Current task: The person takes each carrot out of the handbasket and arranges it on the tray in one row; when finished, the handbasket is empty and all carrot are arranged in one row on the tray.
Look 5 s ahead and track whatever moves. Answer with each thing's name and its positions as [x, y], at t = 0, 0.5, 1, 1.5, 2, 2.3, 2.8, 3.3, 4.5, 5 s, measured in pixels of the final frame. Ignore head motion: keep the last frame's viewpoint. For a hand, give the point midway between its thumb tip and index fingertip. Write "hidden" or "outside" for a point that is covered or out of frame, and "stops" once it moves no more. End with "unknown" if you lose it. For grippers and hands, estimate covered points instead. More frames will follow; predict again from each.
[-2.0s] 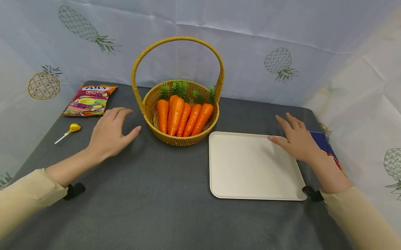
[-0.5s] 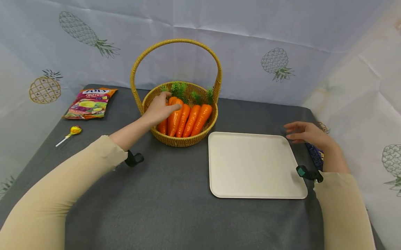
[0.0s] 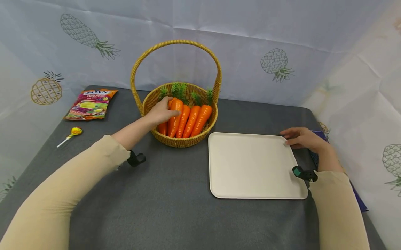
orange toy carrot with green top: [175, 117] [175, 117] [175, 117] [175, 117] [174, 118] [174, 117] [173, 116] [178, 108] [209, 115] [225, 125]
left hand: [174, 103] [175, 104] [174, 99] [175, 98] [175, 100] [174, 98] [173, 96] [174, 87] [210, 94] [227, 103]

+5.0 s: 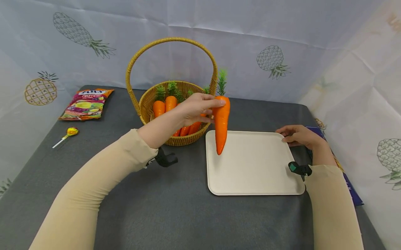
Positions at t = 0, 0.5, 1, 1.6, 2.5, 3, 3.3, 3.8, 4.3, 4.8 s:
orange toy carrot with green top: [221, 123] [232, 133] [241, 139] [253, 144] [261, 160] [285, 167] stops
left hand: [223, 101] [234, 112] [243, 119] [253, 128] [258, 150] [256, 151] [257, 151] [256, 146] [253, 137] [248, 121]

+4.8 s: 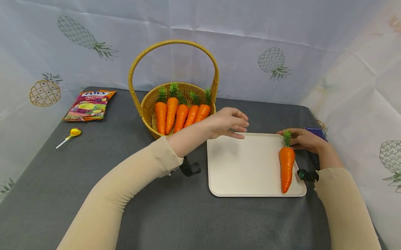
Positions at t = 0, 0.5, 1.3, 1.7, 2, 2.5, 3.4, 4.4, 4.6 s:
left hand: [249, 122] [224, 99] [189, 78] [176, 78] [171, 78] [163, 82] [161, 94] [166, 108] [166, 109]

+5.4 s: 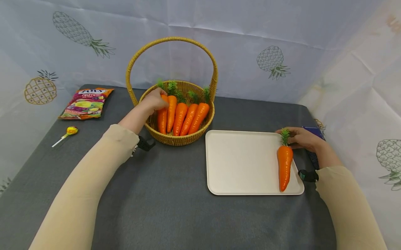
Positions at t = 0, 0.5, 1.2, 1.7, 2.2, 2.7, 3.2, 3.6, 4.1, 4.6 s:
orange toy carrot with green top: [162, 114] [161, 108] [175, 101] [190, 104] [204, 112] [218, 123] [228, 133] [236, 140] [244, 157] [250, 165]
left hand: [165, 100] [164, 92] [176, 82] [191, 85] [207, 94] [221, 105] [233, 114] [240, 123] [249, 141] [255, 151]

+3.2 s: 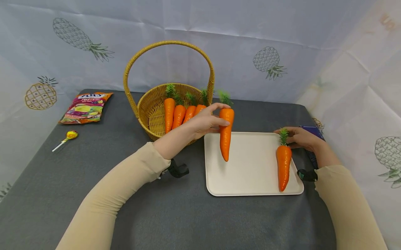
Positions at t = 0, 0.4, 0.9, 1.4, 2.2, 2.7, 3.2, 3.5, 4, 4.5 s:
orange toy carrot with green top: [226, 133] [233, 140] [242, 157] [248, 165] [257, 166] [275, 167] stops
left hand: [230, 115] [237, 123] [247, 141] [253, 151] [259, 152] [261, 155] [259, 152] [258, 145] [250, 128] [235, 103]

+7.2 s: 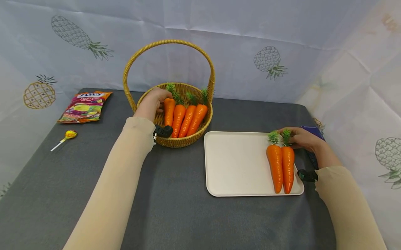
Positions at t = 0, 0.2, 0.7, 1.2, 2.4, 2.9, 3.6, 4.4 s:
orange toy carrot with green top: [169, 114] [169, 114] [169, 115] [168, 114] [171, 104] [179, 102] [204, 112] [224, 134]
left hand: [167, 95] [169, 97] [171, 102] [170, 102] [170, 87] [175, 84] [204, 92] [226, 113]

